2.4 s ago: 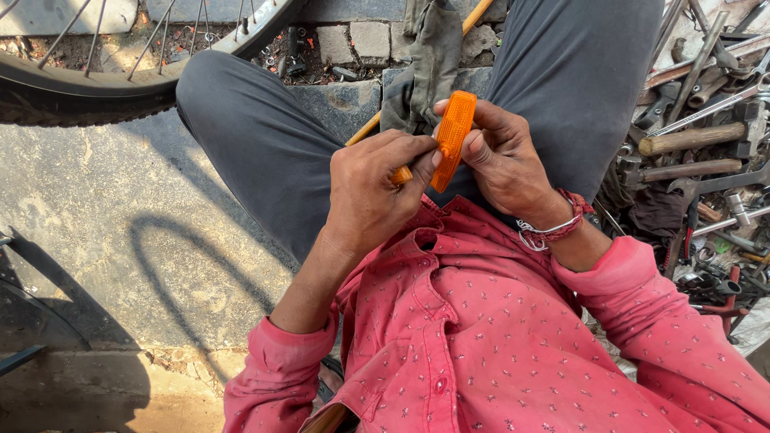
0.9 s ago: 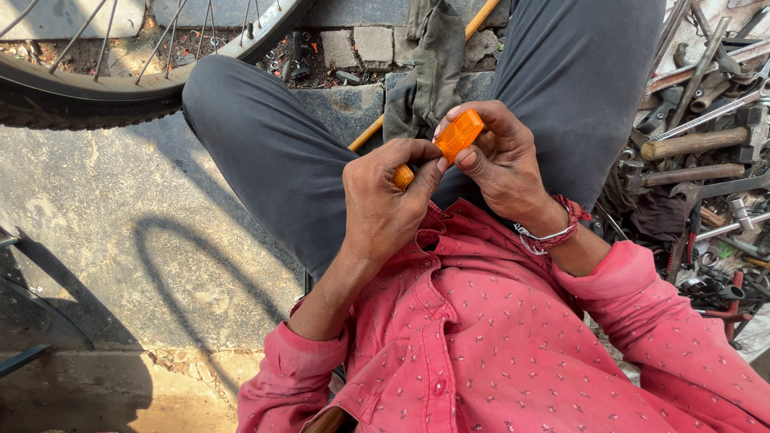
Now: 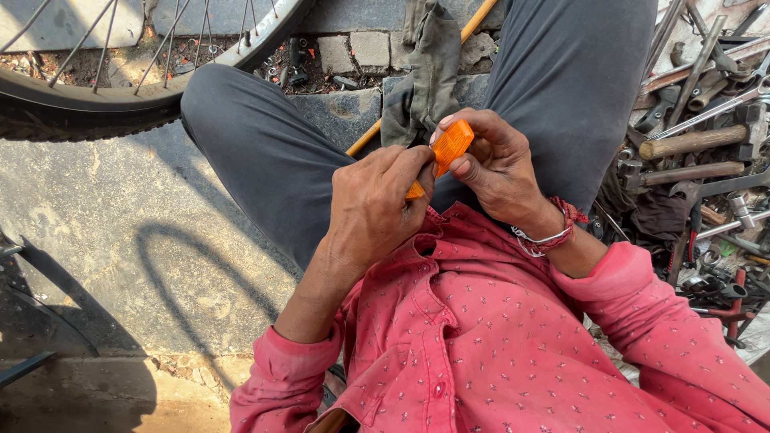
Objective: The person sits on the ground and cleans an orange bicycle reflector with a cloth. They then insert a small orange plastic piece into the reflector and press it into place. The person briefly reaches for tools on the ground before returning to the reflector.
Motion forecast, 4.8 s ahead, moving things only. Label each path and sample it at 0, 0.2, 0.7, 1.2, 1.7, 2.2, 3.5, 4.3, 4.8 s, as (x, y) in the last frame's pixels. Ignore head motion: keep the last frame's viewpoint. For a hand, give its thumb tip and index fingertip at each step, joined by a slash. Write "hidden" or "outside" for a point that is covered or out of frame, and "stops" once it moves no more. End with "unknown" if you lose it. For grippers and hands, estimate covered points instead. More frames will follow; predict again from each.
orange bicycle reflector: (413, 190) (419, 195) (409, 194) (401, 178) (333, 186) (416, 196) (407, 175) (422, 196) (427, 199)
left hand: (431, 172)/(428, 158) (428, 176)/(429, 158) (426, 175)/(431, 156) (441, 160)/(437, 149) (425, 175)/(424, 155) (418, 167)/(427, 146) (450, 158)/(446, 130) (451, 160)/(447, 139) (434, 174)/(445, 151)
right hand: (458, 167)/(448, 125) (461, 164)/(451, 124) (475, 150)/(452, 114) (473, 150)/(445, 115) (458, 153)/(437, 118) (464, 142)/(430, 120) (482, 119)/(448, 104) (481, 127)/(452, 119) (471, 132)/(443, 122)

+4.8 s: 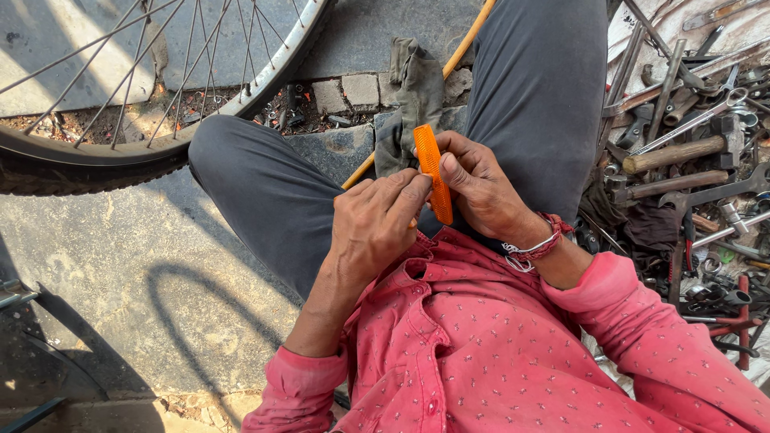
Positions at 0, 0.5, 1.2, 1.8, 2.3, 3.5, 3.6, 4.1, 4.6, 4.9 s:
orange bicycle reflector: (413, 223) (337, 203) (334, 198) (389, 200) (394, 204) (407, 213) (328, 207) (365, 208) (401, 209) (377, 193)
left hand: (418, 199)/(426, 177) (419, 196)/(424, 168) (417, 197)/(419, 182) (421, 176)/(415, 152) (430, 181)/(424, 147) (430, 182)/(417, 153) (428, 183)/(417, 153) (426, 179)/(419, 151) (434, 181)/(420, 154) (424, 177)/(415, 158)
right hand: (449, 158)/(424, 150) (444, 156)/(422, 151) (450, 151)/(425, 146) (452, 146)/(428, 141) (450, 147)/(421, 136) (451, 156)/(422, 130) stops

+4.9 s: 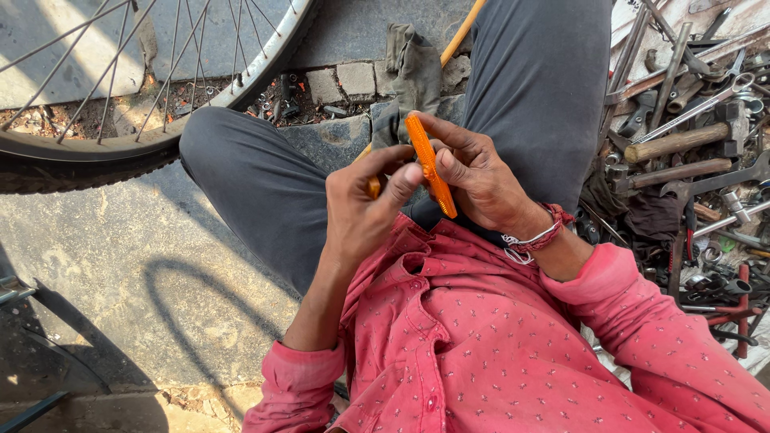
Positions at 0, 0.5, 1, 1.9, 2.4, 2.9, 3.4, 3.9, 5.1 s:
orange bicycle reflector: (430, 166) (362, 164) (385, 152) (397, 147) (593, 61) outside stops
orange bicycle reflector: (373, 188) (380, 198) (296, 169) (348, 174) (347, 180) (345, 181) (351, 175) (348, 197) hidden
grey-green cloth: (410, 84) (410, 84) (410, 84) (410, 84) (410, 84) (410, 84) (410, 84) (434, 133) (736, 150)
left hand: (420, 170)/(412, 151) (317, 131)/(356, 131) (270, 144)/(297, 130) (347, 145)/(359, 139) (333, 147)/(359, 143) (331, 149)/(355, 146) (336, 143)/(359, 139) (337, 163)/(359, 159) (368, 150)/(388, 145)
right hand: (442, 159)/(416, 119) (412, 180)/(402, 135) (404, 188)/(396, 155) (428, 173)/(431, 128) (600, 69)/(618, 57) outside (510, 102)/(519, 83) (523, 67)/(528, 50) (693, 162)/(691, 152)

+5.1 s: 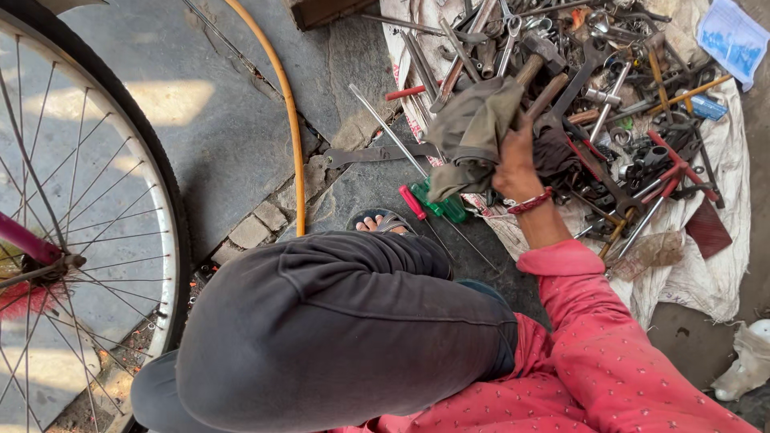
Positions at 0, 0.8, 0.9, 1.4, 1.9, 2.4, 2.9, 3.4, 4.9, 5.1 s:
orange bicycle reflector: hidden (306, 357) (292, 344) (280, 337) (269, 329) (266, 333) (265, 338) (266, 331) (261, 337) (267, 334)
grey-green cloth: (472, 132) (543, 177) stops
bunch of green and red screwdrivers: (430, 200) (430, 200) (430, 200) (422, 196) (420, 224) (474, 198) (598, 86) (577, 121) stops
flat dark wrench: (379, 154) (379, 154) (379, 154) (379, 154) (379, 154) (379, 154) (379, 154) (364, 166) hidden hidden
left hand: (256, 327)/(272, 304) (250, 327)/(269, 294) (245, 327)/(259, 293) (248, 313)/(259, 291) (226, 313)/(254, 292) (225, 321)/(261, 300) (223, 326)/(258, 305) (224, 319)/(259, 299) (215, 342)/(248, 308) (231, 331)/(247, 312)
right hand: (497, 111)/(489, 106) (448, 231)/(449, 208) (430, 225)/(431, 202) (416, 210)/(418, 162) (416, 232)/(412, 212) (459, 213)/(458, 198) (543, 84)/(558, 37) (392, 164)/(378, 148) (426, 148)/(420, 134) (388, 223)/(385, 216)

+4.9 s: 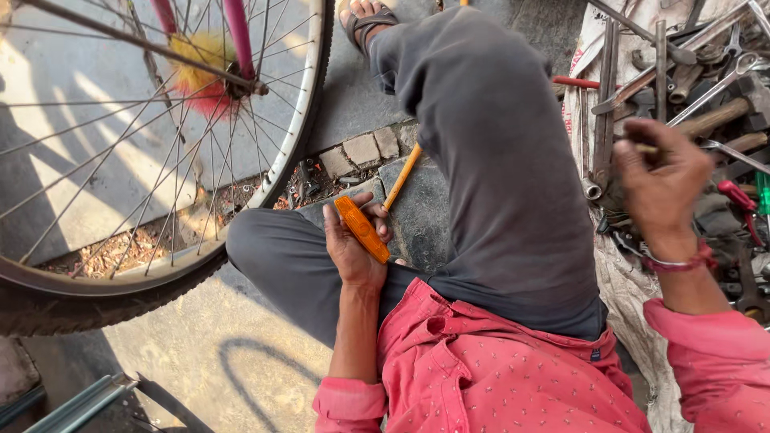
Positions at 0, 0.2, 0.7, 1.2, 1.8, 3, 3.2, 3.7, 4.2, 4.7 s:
orange bicycle reflector: (362, 230) (373, 227) (408, 231) (553, 173) (574, 93) (535, 94) (540, 101) (536, 96) (538, 100) (544, 101)
left hand: (326, 212)/(364, 200) (343, 210)/(362, 203) (367, 242)/(382, 221) (378, 262)/(382, 230) (341, 231)/(350, 225) stops
right hand: (622, 141)/(626, 124) (595, 181)/(597, 173) (408, 276)/(419, 237) (610, 204)/(639, 156) (626, 87)/(620, 69) (548, 90)/(549, 69) (548, 97)/(552, 75) (547, 93)/(549, 71) (548, 93)/(548, 77) (554, 97)/(559, 75)

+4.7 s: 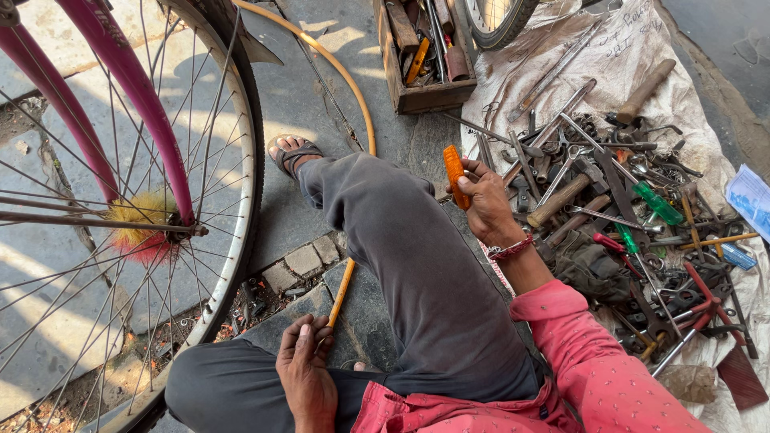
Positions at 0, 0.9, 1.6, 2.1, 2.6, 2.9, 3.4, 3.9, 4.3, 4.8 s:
orange bicycle reflector: (456, 177) (453, 177) (456, 162) (461, 116) (461, 16) (455, 24) stops
pink bicycle: (147, 225) (147, 225) (147, 225) (147, 225) (147, 225) (147, 225) (147, 225) (185, 259) (201, 259) (227, 230)
left hand: (304, 328)/(309, 318) (313, 331)/(317, 321) (318, 336)/(325, 328) (314, 346)/(322, 337) (317, 349)/(327, 340) (317, 348)/(324, 335) outside outside outside outside
right hand: (459, 178)/(458, 162) (447, 182)/(444, 168) (446, 192)/(439, 188) (428, 132)/(420, 138) (396, 119)/(396, 112) (399, 157)/(393, 155) (456, 165)/(449, 165) outside (251, 225)/(247, 216) (253, 174)/(250, 199)

